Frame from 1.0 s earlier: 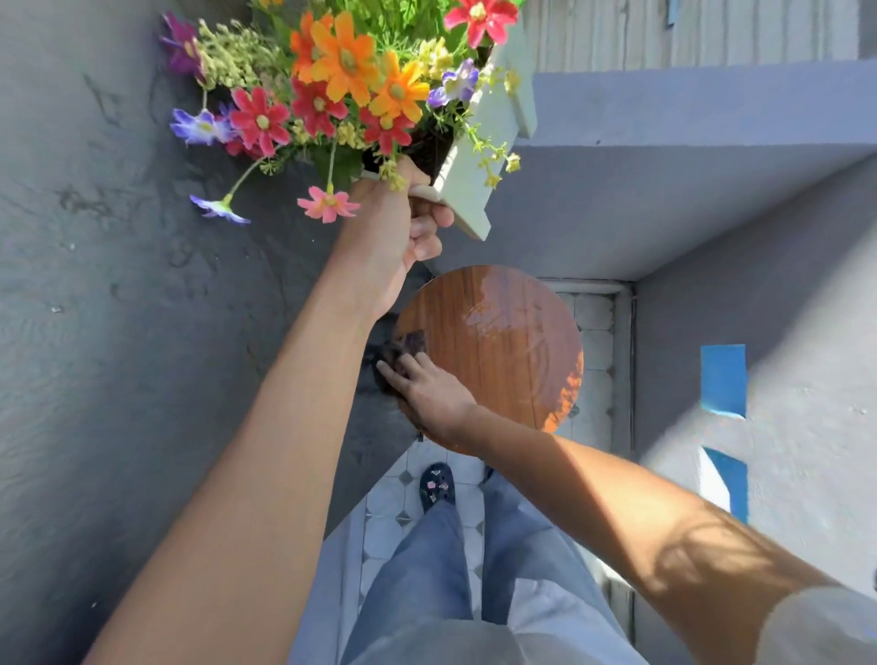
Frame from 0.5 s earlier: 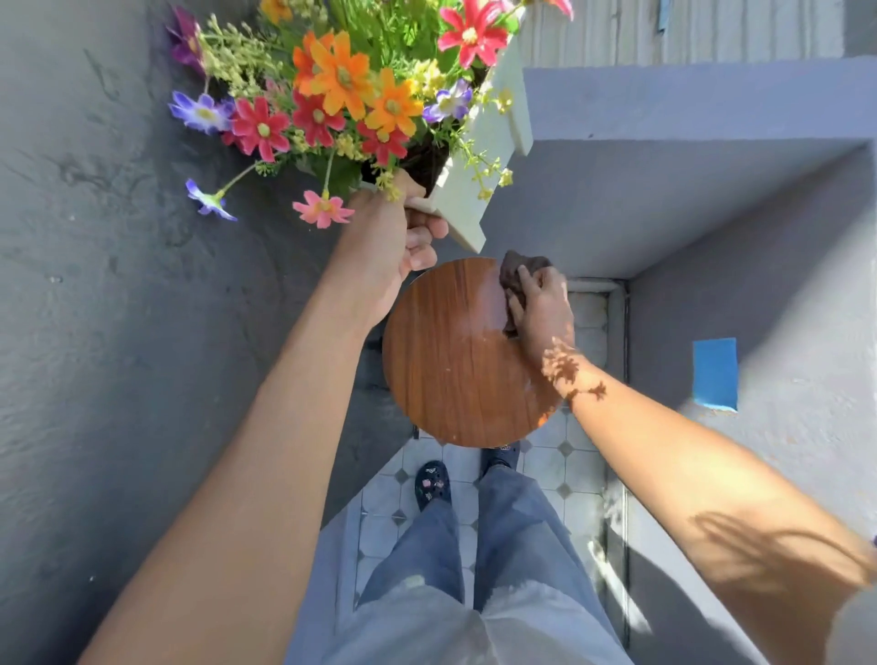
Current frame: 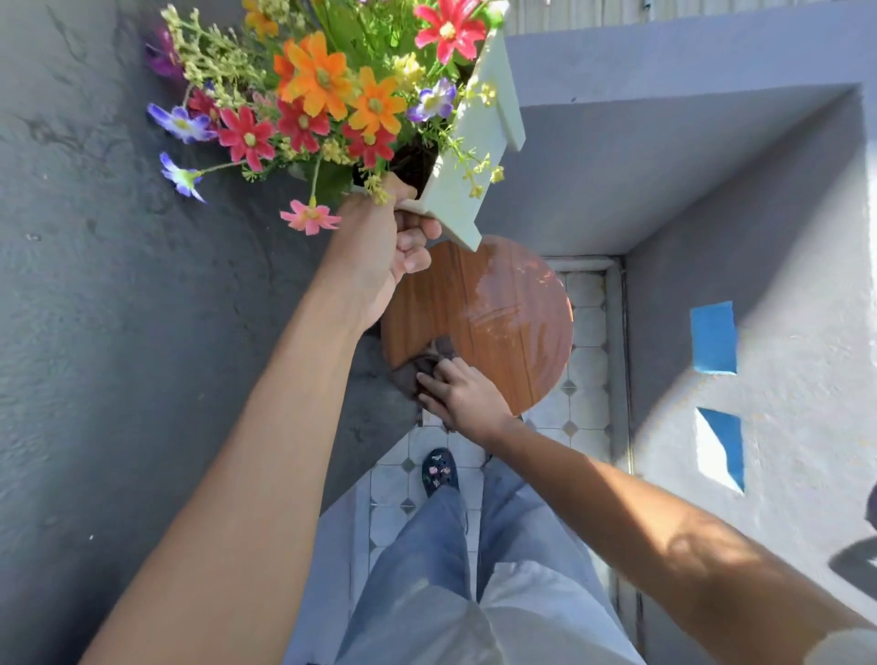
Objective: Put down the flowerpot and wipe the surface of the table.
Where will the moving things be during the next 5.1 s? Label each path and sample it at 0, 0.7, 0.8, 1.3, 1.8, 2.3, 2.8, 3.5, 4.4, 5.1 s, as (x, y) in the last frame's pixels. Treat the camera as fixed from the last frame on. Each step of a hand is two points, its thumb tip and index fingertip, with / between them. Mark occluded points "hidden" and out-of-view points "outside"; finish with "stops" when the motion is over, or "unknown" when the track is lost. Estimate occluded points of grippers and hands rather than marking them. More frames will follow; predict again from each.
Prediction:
white flowerpot with colorful flowers: (373, 107) (375, 157) (376, 157) (367, 141) (370, 97) (366, 68) (364, 80) (370, 93) (433, 240) (476, 307)
brown rag: (422, 370) (425, 369) (427, 400) (532, 328) (516, 296) (469, 349) (479, 255) (442, 279) (553, 356) (603, 372)
left hand: (410, 203)/(425, 201) (410, 255)/(427, 252) (412, 256)/(431, 259) (405, 242)/(429, 244) (407, 190)/(423, 186) (406, 147)/(421, 149) (402, 151)/(416, 150) (407, 167)/(419, 174) (449, 335)/(460, 329) (527, 385)/(538, 391)
right hand: (423, 395)/(424, 375) (408, 396)/(411, 380) (424, 435)/(420, 414) (544, 339)/(538, 329) (513, 319)/(509, 301) (452, 391)/(436, 379) (452, 270)/(455, 257) (410, 317)/(400, 302) (564, 409)/(549, 408) (623, 379)/(626, 364)

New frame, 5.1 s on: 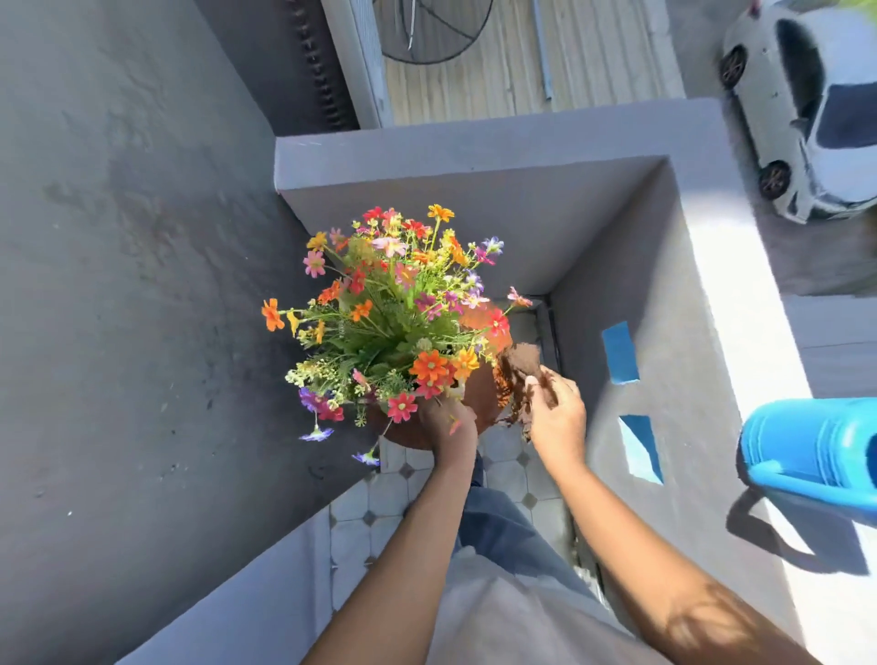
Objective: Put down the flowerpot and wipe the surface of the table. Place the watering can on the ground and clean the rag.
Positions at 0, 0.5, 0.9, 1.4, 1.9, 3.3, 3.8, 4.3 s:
white flowerpot with colorful flowers: (403, 326) (428, 344) (426, 348) (426, 348) (426, 348) hidden hidden hidden
brown rag: (519, 378) (567, 414) (757, 520) outside outside (559, 464) (545, 445) (533, 428)
blue watering can: (813, 451) (813, 451) (813, 451) (853, 431) (796, 399) (518, 411) (526, 417) (529, 425)
left hand: (453, 391)/(462, 395) (498, 422)/(503, 422) (645, 497)/(643, 524) outside outside (531, 419)/(520, 422) (532, 423)/(521, 422) (523, 429)/(520, 423)
right hand: (534, 381)/(537, 370) (581, 404)/(591, 388) (799, 515)/(791, 471) outside outside (563, 466)/(565, 467) unknown

